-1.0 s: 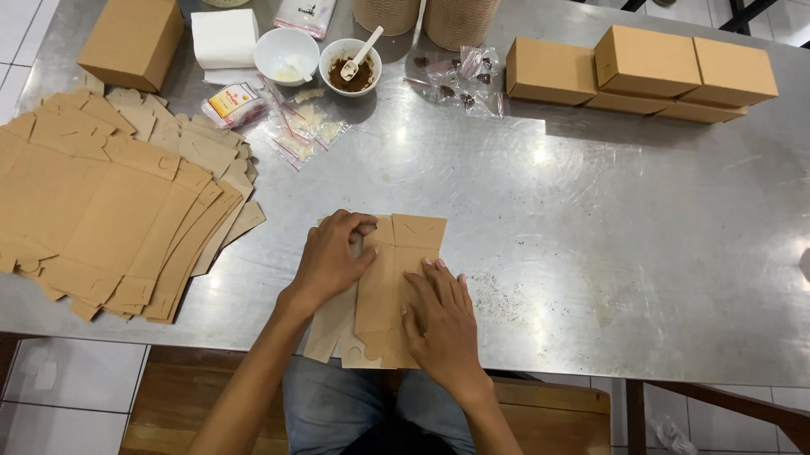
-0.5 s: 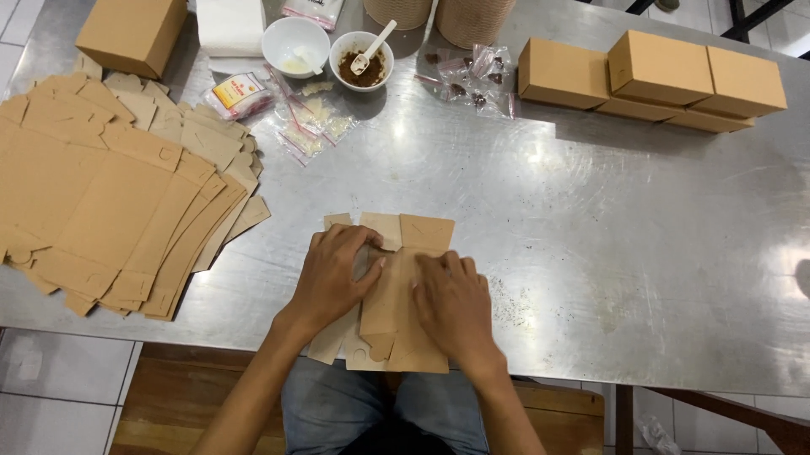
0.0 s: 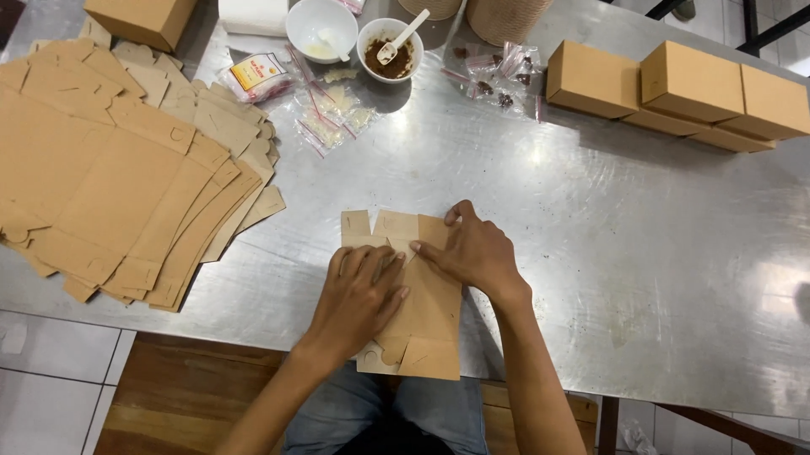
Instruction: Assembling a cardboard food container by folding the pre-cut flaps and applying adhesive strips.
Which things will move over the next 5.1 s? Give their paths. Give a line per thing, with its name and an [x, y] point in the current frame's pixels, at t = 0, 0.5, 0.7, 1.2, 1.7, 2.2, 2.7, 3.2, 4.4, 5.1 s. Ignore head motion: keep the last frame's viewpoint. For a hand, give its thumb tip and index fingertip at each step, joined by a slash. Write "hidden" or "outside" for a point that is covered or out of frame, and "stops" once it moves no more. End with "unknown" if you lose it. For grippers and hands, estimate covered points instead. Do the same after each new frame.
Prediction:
left hand: [402, 289]/[403, 261] [414, 300]/[404, 262] [412, 300]/[404, 261] [403, 313]/[402, 267] [379, 359]/[397, 291] [386, 350]/[397, 291] [381, 351]/[399, 305] [391, 334]/[394, 299] [386, 319]/[387, 281] [386, 320]/[387, 282]
right hand: [415, 249]/[448, 228] [393, 238]/[451, 229] [389, 236]/[451, 229] [418, 254]/[451, 229] [405, 246]/[450, 230] [388, 241]/[450, 226] [405, 247]/[447, 232] [413, 258]/[444, 240] [372, 341]/[424, 257] [406, 335]/[425, 266]

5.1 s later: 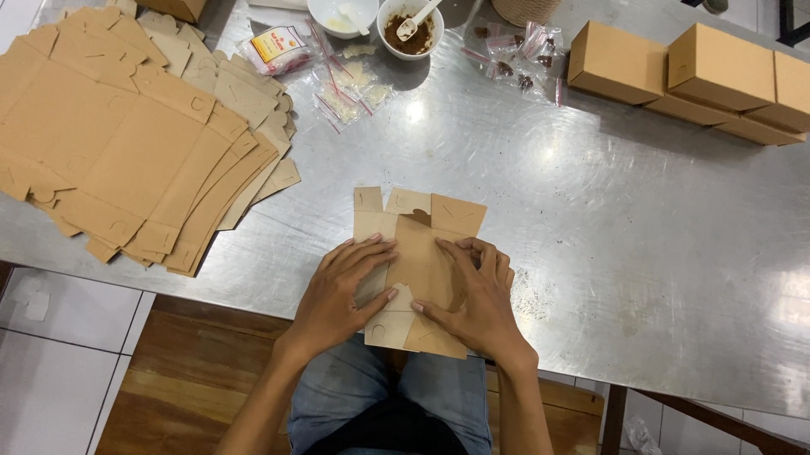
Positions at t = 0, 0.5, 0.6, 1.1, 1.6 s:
flat brown die-cut cardboard box blank: [410, 273] [412, 273] [412, 274] [417, 281] [452, 283]
left hand: [396, 294]/[398, 257] [400, 295]/[403, 268] [403, 305]/[406, 280] [421, 342]/[427, 349] [497, 397]/[530, 392]
right hand: [416, 312]/[437, 244] [399, 311]/[435, 246] [400, 312]/[433, 250] [465, 270]/[457, 255] [558, 236]/[542, 257]

